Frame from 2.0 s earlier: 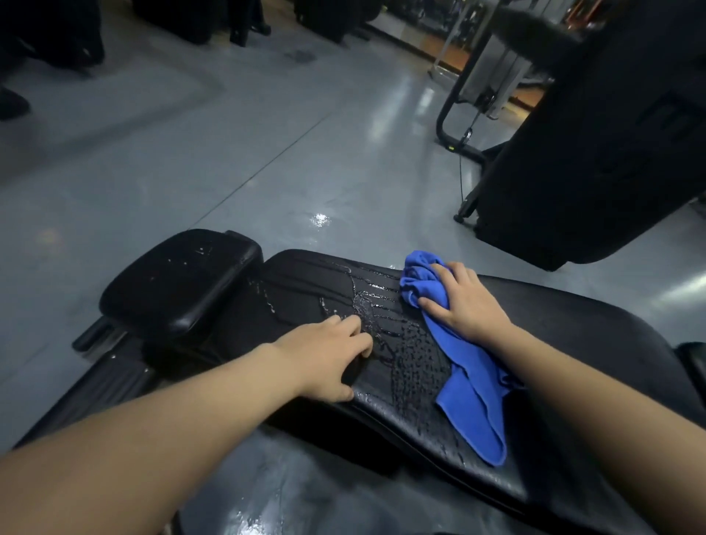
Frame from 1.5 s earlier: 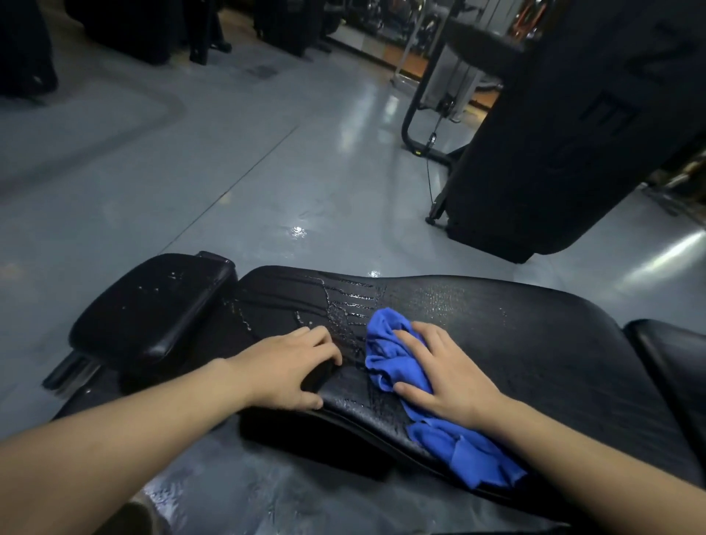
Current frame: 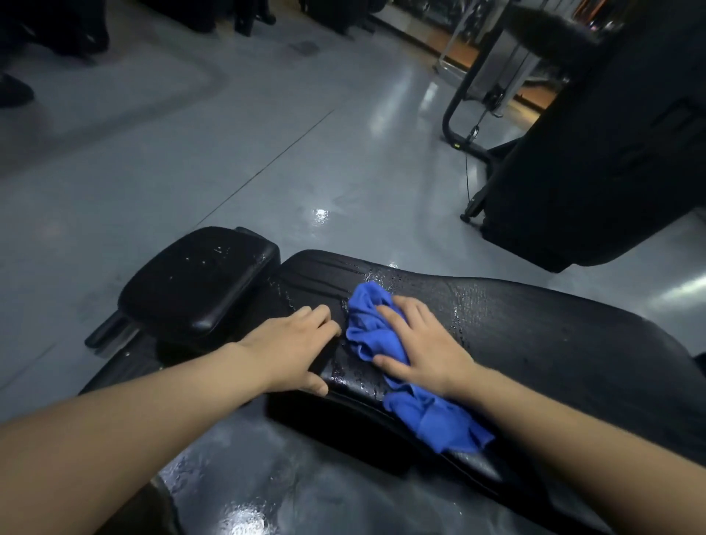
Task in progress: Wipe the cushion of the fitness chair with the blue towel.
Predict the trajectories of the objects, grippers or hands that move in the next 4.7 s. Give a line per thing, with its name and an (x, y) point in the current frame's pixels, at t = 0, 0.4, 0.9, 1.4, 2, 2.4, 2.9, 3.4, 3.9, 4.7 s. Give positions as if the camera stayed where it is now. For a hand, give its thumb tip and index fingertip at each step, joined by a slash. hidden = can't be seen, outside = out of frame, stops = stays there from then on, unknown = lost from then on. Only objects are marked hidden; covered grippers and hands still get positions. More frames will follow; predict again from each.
blue towel: (403, 375) (387, 404) (404, 326) (407, 412) (299, 358) (377, 382) (356, 359) (389, 311) (371, 305) (278, 350)
left hand: (332, 389)/(342, 327) (316, 381)/(314, 324) (316, 382)/(319, 320) (297, 378)/(311, 316) (274, 372)/(281, 313) (278, 371)/(288, 310) (278, 375)/(290, 311) (279, 375)/(293, 310) (278, 374)/(291, 311) (219, 338)/(218, 312)
right hand: (375, 356)/(383, 309) (355, 386)/(359, 333) (374, 276)/(387, 253) (383, 396)/(410, 345) (276, 357)/(320, 316) (365, 398)/(398, 352) (337, 339)/(374, 310) (380, 267)/(406, 262) (337, 253)/(360, 245) (252, 347)/(257, 300)

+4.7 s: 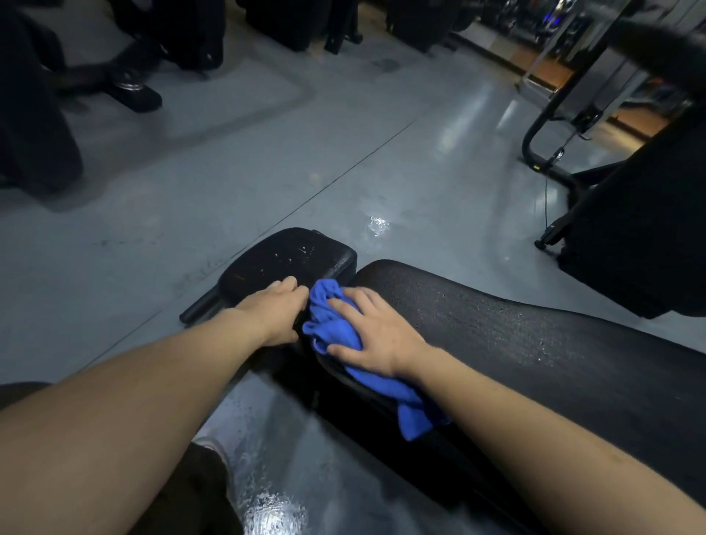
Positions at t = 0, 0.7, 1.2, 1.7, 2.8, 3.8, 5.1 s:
blue towel: (353, 353) (358, 354) (340, 344) (418, 316) (344, 363) (294, 295) (325, 272)
left hand: (299, 333)/(301, 308) (276, 334)/(302, 310) (284, 327)/(301, 293) (293, 318)/(301, 289) (288, 311)/(298, 290) (288, 266)/(297, 247) (334, 278)/(342, 250)
right hand: (330, 346)/(336, 302) (343, 379)/(371, 328) (323, 303)/(350, 281) (419, 287)/(448, 273) (326, 355)/(331, 308) (295, 290)/(326, 257) (354, 318)/(367, 300)

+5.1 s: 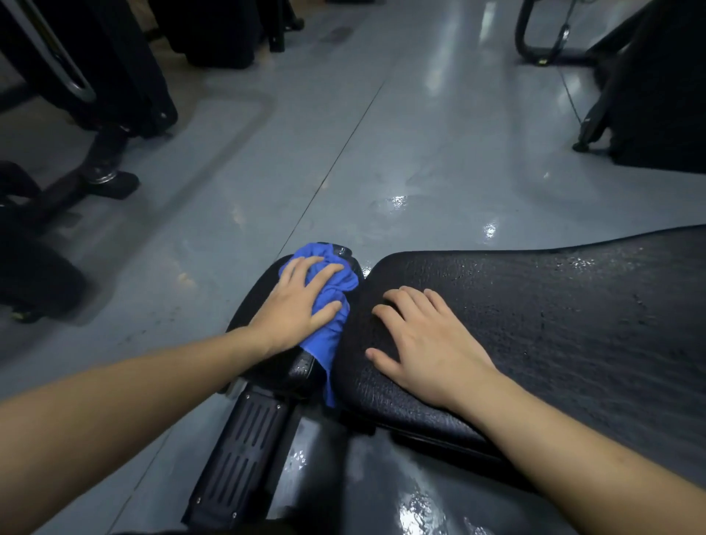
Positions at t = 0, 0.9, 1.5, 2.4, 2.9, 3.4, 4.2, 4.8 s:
blue towel: (325, 300) (332, 304) (314, 292) (291, 336) (297, 335) (288, 348) (325, 273) (274, 315)
left hand: (336, 304)/(336, 266) (357, 274)/(364, 251) (305, 260)/(302, 245) (309, 372)/(296, 329) (322, 369)/(321, 345) (319, 343)/(309, 322) (338, 254)/(334, 244) (257, 329)/(250, 314)

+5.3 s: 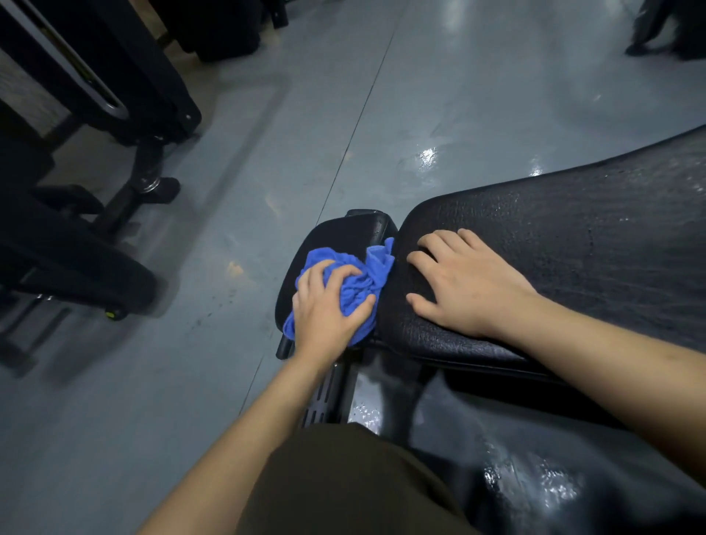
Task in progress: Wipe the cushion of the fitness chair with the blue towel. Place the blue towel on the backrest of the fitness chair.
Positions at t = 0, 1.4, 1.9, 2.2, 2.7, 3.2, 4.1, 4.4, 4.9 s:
blue towel: (344, 289) (327, 307) (315, 314) (330, 304) outside hidden hidden hidden hidden
left hand: (370, 297)/(359, 275) (335, 340)/(327, 277) (311, 337)/(317, 288) (329, 330)/(328, 282) outside unknown
right hand: (411, 294)/(426, 266) (338, 342)/(356, 294) (336, 333)/(325, 283) (341, 317)/(335, 285) outside unknown

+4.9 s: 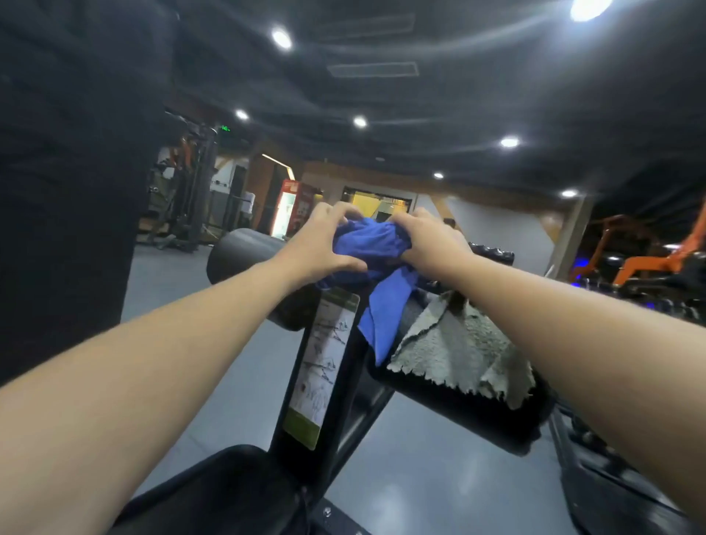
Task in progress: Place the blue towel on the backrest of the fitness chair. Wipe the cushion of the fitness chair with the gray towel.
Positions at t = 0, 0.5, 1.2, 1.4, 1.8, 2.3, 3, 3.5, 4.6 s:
blue towel: (373, 263) (375, 277) (366, 279) stops
gray towel with zigzag edges: (463, 347) (463, 347) (484, 383) (476, 396) outside outside outside outside outside
left hand: (368, 267)/(363, 220) (363, 277)/(357, 239) (461, 332)/(446, 290) (456, 356)/(442, 331) (252, 438)/(252, 440) (90, 522)/(83, 527) outside outside outside
right hand: (396, 253)/(388, 227) (388, 266)/(391, 248) (492, 308)/(479, 311) (476, 303)/(460, 304) (296, 483)/(294, 431) (239, 470)/(237, 480) outside outside outside/(169, 485)

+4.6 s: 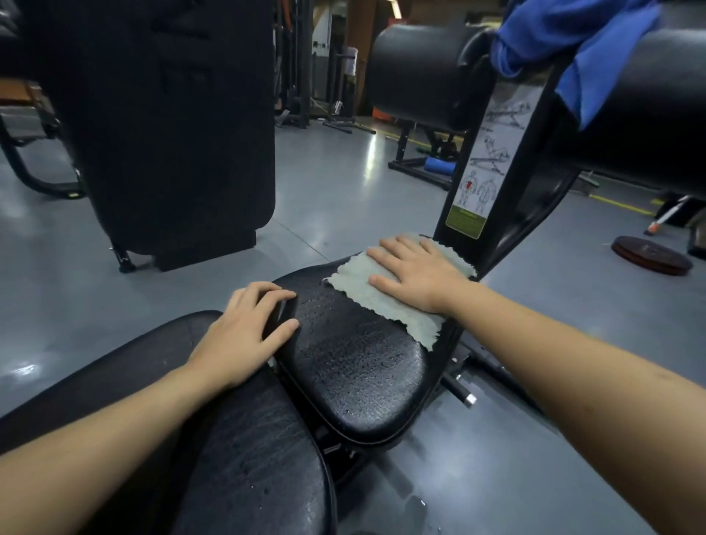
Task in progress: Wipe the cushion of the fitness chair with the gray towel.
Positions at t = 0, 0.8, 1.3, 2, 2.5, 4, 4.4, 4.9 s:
gray towel with zigzag edges: (397, 289) (408, 318) (426, 295) (377, 376) (326, 345) (346, 293) (322, 295) (407, 268)
left hand: (295, 319)/(295, 295) (293, 322)/(293, 296) (294, 320)/(293, 295) (261, 317)/(264, 302) (240, 321)/(244, 312) (253, 331)/(245, 333) stops
right hand: (371, 276)/(369, 247) (409, 302)/(404, 272) (433, 277)/(430, 256) (358, 418)/(349, 345) (275, 358)/(264, 307) (301, 288)/(308, 261) (283, 287)/(291, 270) (373, 248)/(381, 240)

